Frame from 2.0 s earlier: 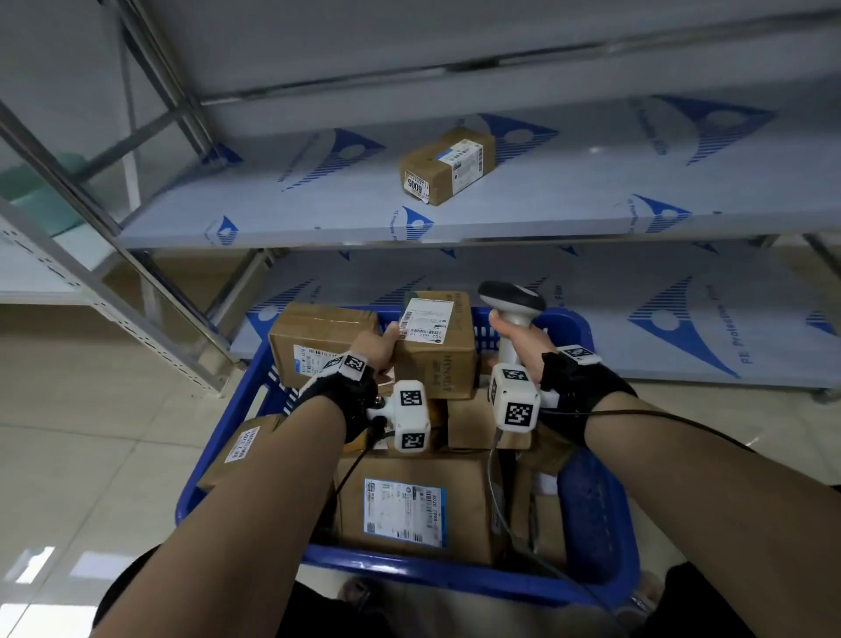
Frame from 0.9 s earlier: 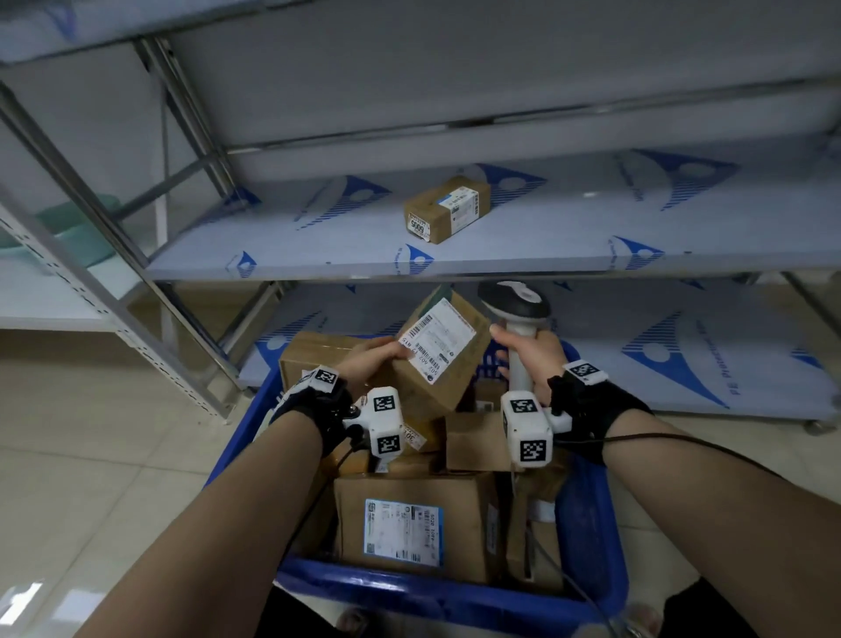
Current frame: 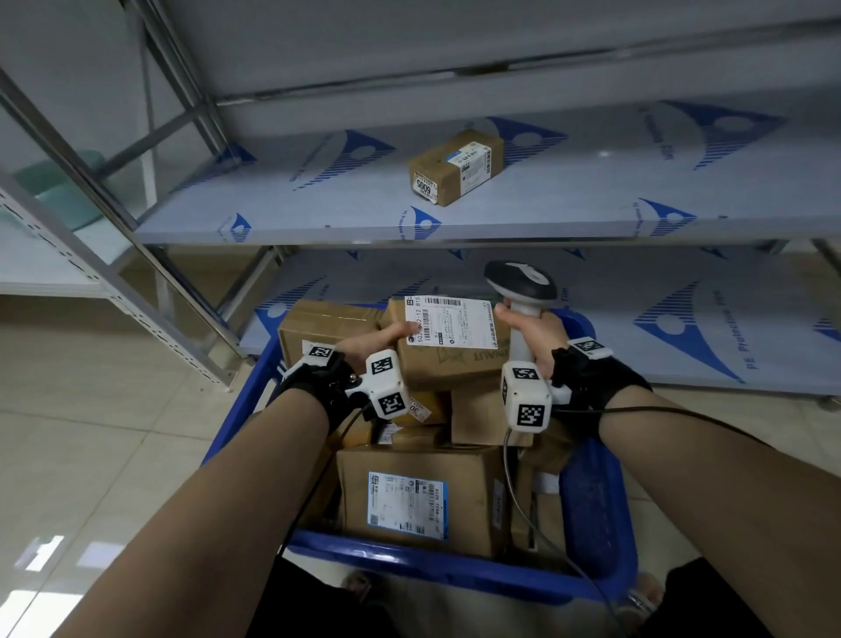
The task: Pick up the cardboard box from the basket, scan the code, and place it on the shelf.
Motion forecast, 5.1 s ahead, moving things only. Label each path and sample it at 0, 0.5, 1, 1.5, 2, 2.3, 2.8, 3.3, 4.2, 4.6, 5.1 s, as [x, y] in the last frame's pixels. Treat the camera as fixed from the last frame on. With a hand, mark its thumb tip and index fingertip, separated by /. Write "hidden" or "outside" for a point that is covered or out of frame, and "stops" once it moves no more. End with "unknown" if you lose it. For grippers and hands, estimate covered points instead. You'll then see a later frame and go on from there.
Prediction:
handheld barcode scanner: [522, 293] [480, 309] [481, 308] [481, 307] [483, 308] [483, 307] [482, 308] [482, 303] stops
large cardboard box with printed lettering: [448, 341] [425, 331] [415, 323] [415, 321] stops
left hand: [427, 328]/[409, 342] [410, 331]/[380, 311] [403, 326]/[380, 307] [403, 322]/[381, 304] stops
right hand: [488, 299]/[514, 308] [458, 326]/[463, 340] [460, 330]/[460, 349] [458, 328]/[459, 347] [461, 329]/[461, 344] [461, 331]/[463, 346] [461, 328]/[461, 348] [461, 326]/[460, 341] [466, 321]/[462, 334] stops

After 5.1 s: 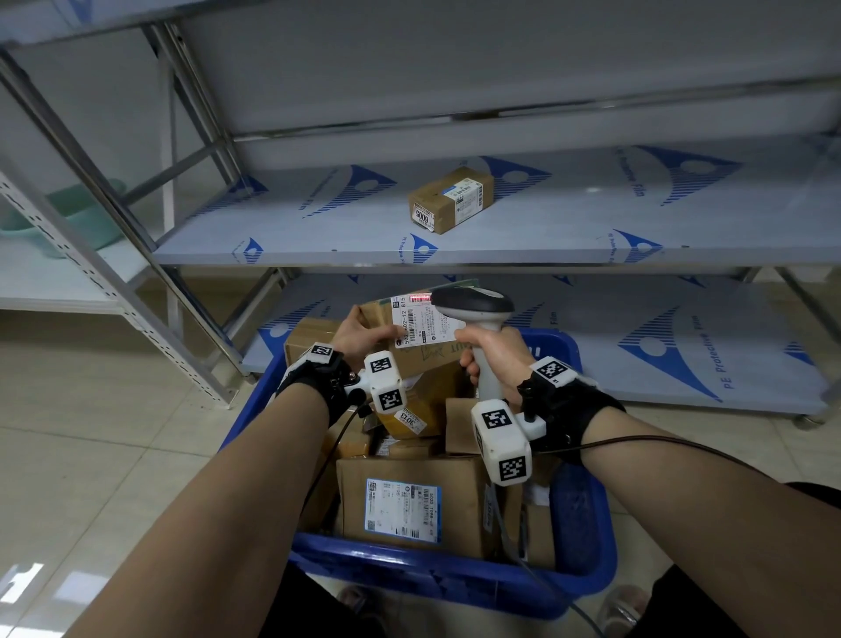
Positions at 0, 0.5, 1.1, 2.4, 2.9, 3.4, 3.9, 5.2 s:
handheld barcode scanner: [477, 316] [477, 315] [478, 313] [540, 230] [540, 213] [491, 295] [515, 367] [499, 310]
large cardboard box with printed lettering: [417, 330] [416, 331] [418, 329] [449, 222] [494, 190] [531, 183] stops
small cardboard box labeled 3005: [463, 425] [463, 425] [463, 425] [463, 425] [463, 425] [463, 425] [463, 425] [431, 327]
left hand: [402, 331]/[383, 314] [403, 331]/[381, 315] [404, 329]/[383, 314] [419, 235]/[406, 235] [478, 204]/[476, 220] [414, 317]/[414, 322] [438, 399]/[430, 412] [411, 319]/[401, 329]
right hand: [457, 334]/[454, 344] [456, 331]/[453, 342] [458, 329]/[454, 341] [510, 238]/[512, 248] [516, 220]/[523, 227] [470, 308]/[477, 319] [494, 381]/[506, 390] [466, 326]/[480, 331]

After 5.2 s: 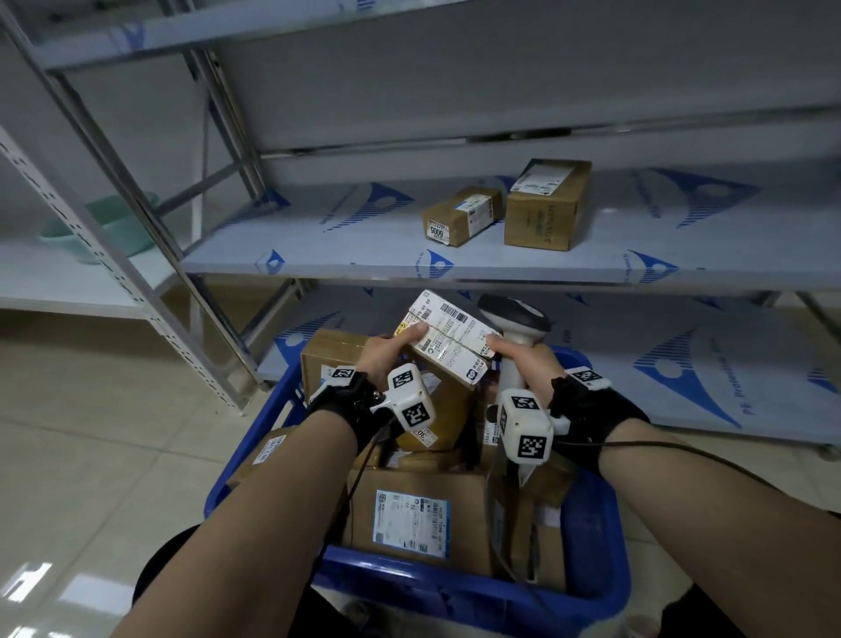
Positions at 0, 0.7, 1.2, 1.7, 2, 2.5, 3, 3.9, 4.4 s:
handheld barcode scanner: [514, 326] [511, 330] [530, 323] [511, 319] [530, 324] [536, 330] [540, 322] [530, 307] [514, 300]
small cardboard box labeled 3005: [447, 341] [446, 336] [460, 357] [457, 372] [467, 378] [469, 356] [469, 358] [473, 341] [460, 352]
left hand: [427, 332]/[416, 341] [450, 348]/[423, 323] [462, 321]/[458, 330] [476, 340]/[445, 337] [452, 354]/[443, 329] [448, 354]/[440, 329] [459, 337]/[445, 337] [442, 321]/[451, 348] [439, 317]/[469, 357]
right hand: [480, 341]/[494, 347] [484, 341]/[493, 347] [500, 330]/[496, 338] [480, 332]/[483, 333] [497, 327]/[513, 339] [507, 333]/[517, 346] [508, 348]/[512, 339] [498, 334]/[509, 332] [490, 334]/[488, 320]

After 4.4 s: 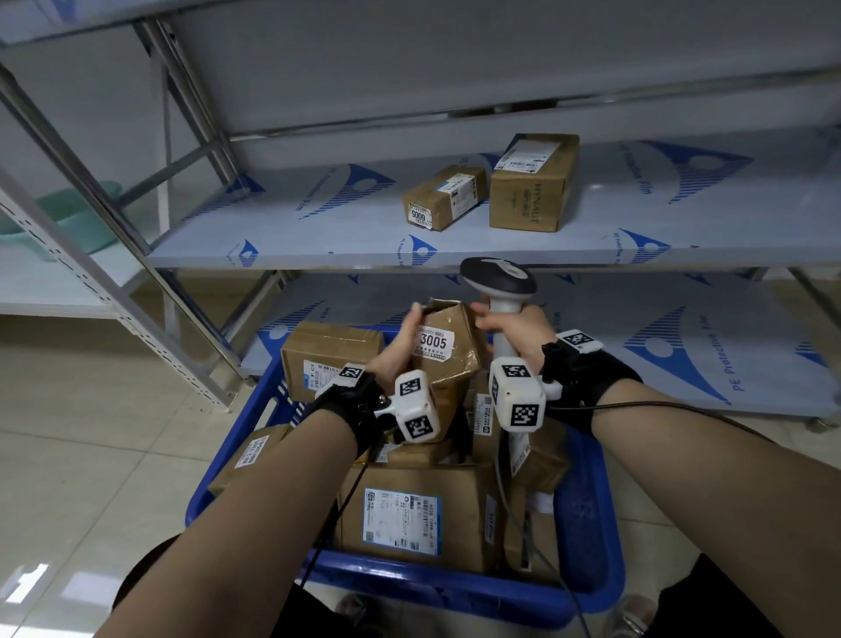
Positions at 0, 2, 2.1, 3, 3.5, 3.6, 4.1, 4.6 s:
handheld barcode scanner: [501, 288] [451, 319] [462, 312] [490, 222] [487, 313] [496, 332] [521, 369] [538, 372]
small cardboard box labeled 3005: [444, 346] hidden [387, 316] [381, 197] stops
long narrow cardboard box: [482, 416] [482, 416] [482, 416] [482, 416] [482, 416] [482, 416] [482, 416] [502, 400]
right hand: [476, 325]/[474, 309] [435, 347]/[432, 347] [441, 337]/[438, 340] [469, 240]/[471, 246] [469, 334]/[474, 341] [479, 351]/[484, 358] [506, 385]/[508, 391] [519, 382]/[521, 393]

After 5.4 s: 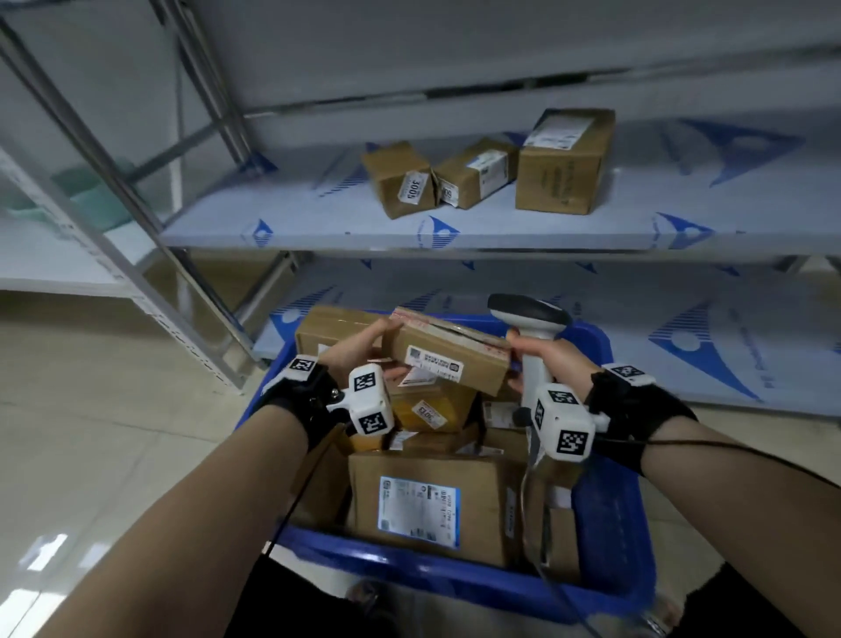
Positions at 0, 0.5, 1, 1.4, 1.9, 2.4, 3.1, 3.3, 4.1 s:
handheld barcode scanner: [530, 325] [522, 318] [543, 322] [544, 316] [555, 307] [553, 309] [554, 301] [546, 299] [519, 296]
long narrow cardboard box: [449, 351] [433, 341] [454, 339] [450, 323] [441, 329] [424, 329] [458, 351] stops
left hand: [403, 324]/[402, 341] [383, 321]/[384, 351] [408, 313]/[415, 331] [406, 297]/[413, 329] [400, 324]/[413, 347] [432, 351]/[422, 309] [422, 367]/[420, 324] [418, 330]/[418, 321] [434, 341]/[436, 360]
right hand: [504, 339]/[503, 340] [495, 333]/[493, 336] [517, 329]/[516, 338] [518, 324]/[509, 329] [523, 316]/[525, 316] [523, 318]/[527, 324] [526, 326]/[523, 331] [515, 325]/[513, 327] [488, 326]/[489, 314]

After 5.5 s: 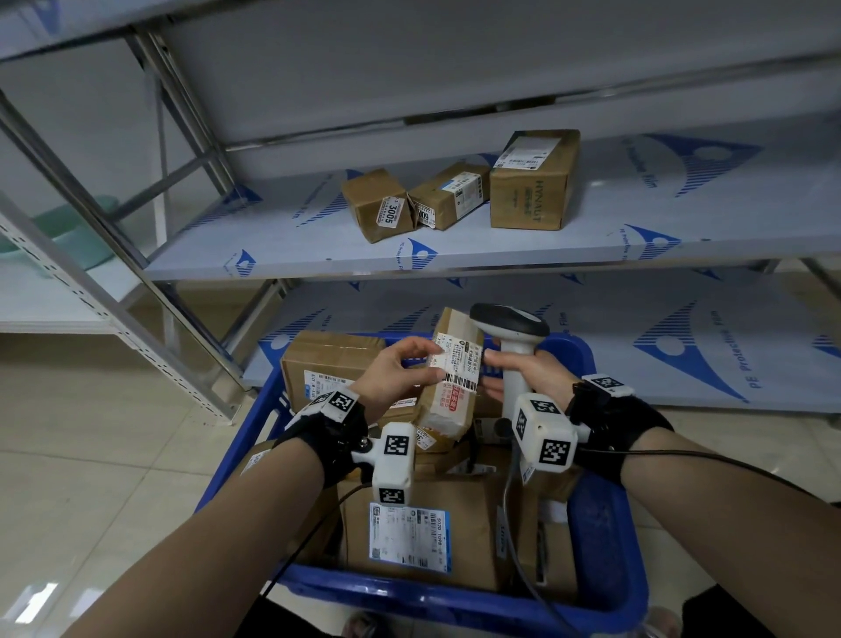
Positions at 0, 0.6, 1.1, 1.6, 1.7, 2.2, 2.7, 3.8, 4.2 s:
handheld barcode scanner: [511, 332] [518, 332] [517, 335] [515, 328] [523, 325] [537, 325] [540, 320] [490, 339] [466, 347]
long narrow cardboard box: [451, 371] [438, 349] [451, 341] [447, 353] [445, 342] [448, 353] [443, 352] [404, 345] [402, 347]
left hand: [441, 376]/[441, 356] [426, 368]/[427, 339] [418, 326]/[400, 306] [404, 320]/[401, 323] [401, 332]/[402, 326] [410, 353]/[411, 326] [400, 340]/[404, 344] [414, 389]/[395, 384] [411, 387]/[400, 382]
right hand: [482, 360]/[481, 354] [488, 358]/[486, 353] [491, 350]/[480, 367] [493, 343]/[486, 353] [502, 332]/[492, 349] [509, 342]/[509, 348] [510, 330]/[507, 337] [467, 356]/[467, 364] [446, 369]/[445, 380]

